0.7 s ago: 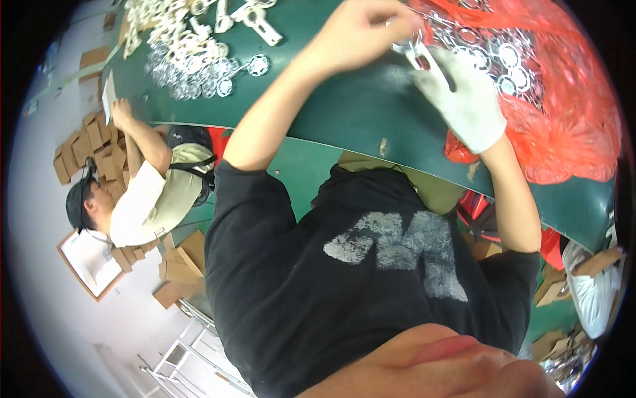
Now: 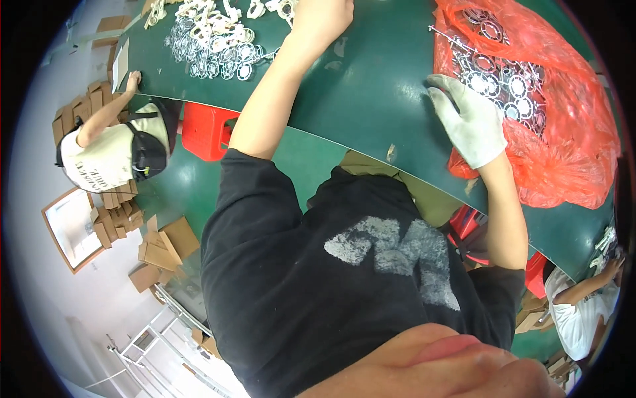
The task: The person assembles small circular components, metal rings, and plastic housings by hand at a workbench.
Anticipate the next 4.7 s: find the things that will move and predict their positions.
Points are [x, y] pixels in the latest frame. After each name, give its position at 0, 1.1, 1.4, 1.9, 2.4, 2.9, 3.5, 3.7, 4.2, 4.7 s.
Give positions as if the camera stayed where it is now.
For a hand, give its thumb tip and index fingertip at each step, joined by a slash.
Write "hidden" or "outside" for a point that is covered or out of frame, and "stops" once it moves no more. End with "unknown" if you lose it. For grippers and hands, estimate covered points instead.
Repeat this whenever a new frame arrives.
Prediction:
round chrome ring cover: hidden [345, 49] [400, 80] [427, 80] [448, 85] [451, 93] hidden hidden hidden hidden
left hand: outside [342, 46]/[344, 39] [408, 72]/[406, 60] [420, 96]/[437, 62] [442, 102]/[461, 72] [445, 107]/[472, 72] outside outside [404, 80]/[407, 75] [295, 82]/[280, 79]
right hand: [432, 95]/[434, 80] [442, 97]/[446, 77] [451, 90]/[458, 77] [458, 103]/[458, 88] [455, 99]/[460, 84] [439, 99]/[433, 85] [438, 95]/[448, 71] [436, 100]/[442, 78] [428, 107]/[431, 80] [434, 103]/[440, 81]

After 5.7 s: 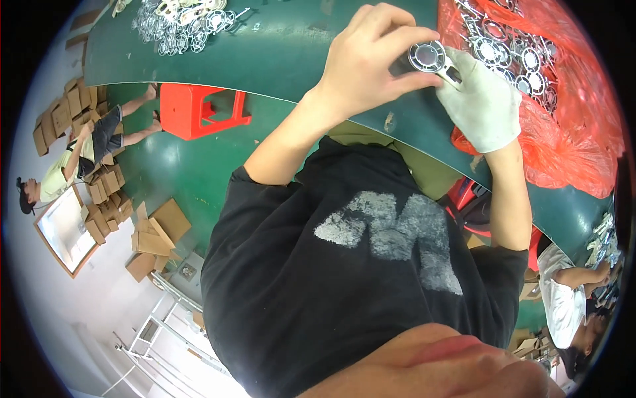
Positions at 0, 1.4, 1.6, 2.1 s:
cream plastic fan housing: [444, 68] [453, 55] hidden hidden
left hand: [419, 58]/[430, 34] [459, 60]/[465, 50] unknown
right hand: [436, 76]/[440, 53] [426, 70]/[434, 52] [422, 74]/[429, 49] [415, 74]/[415, 60]

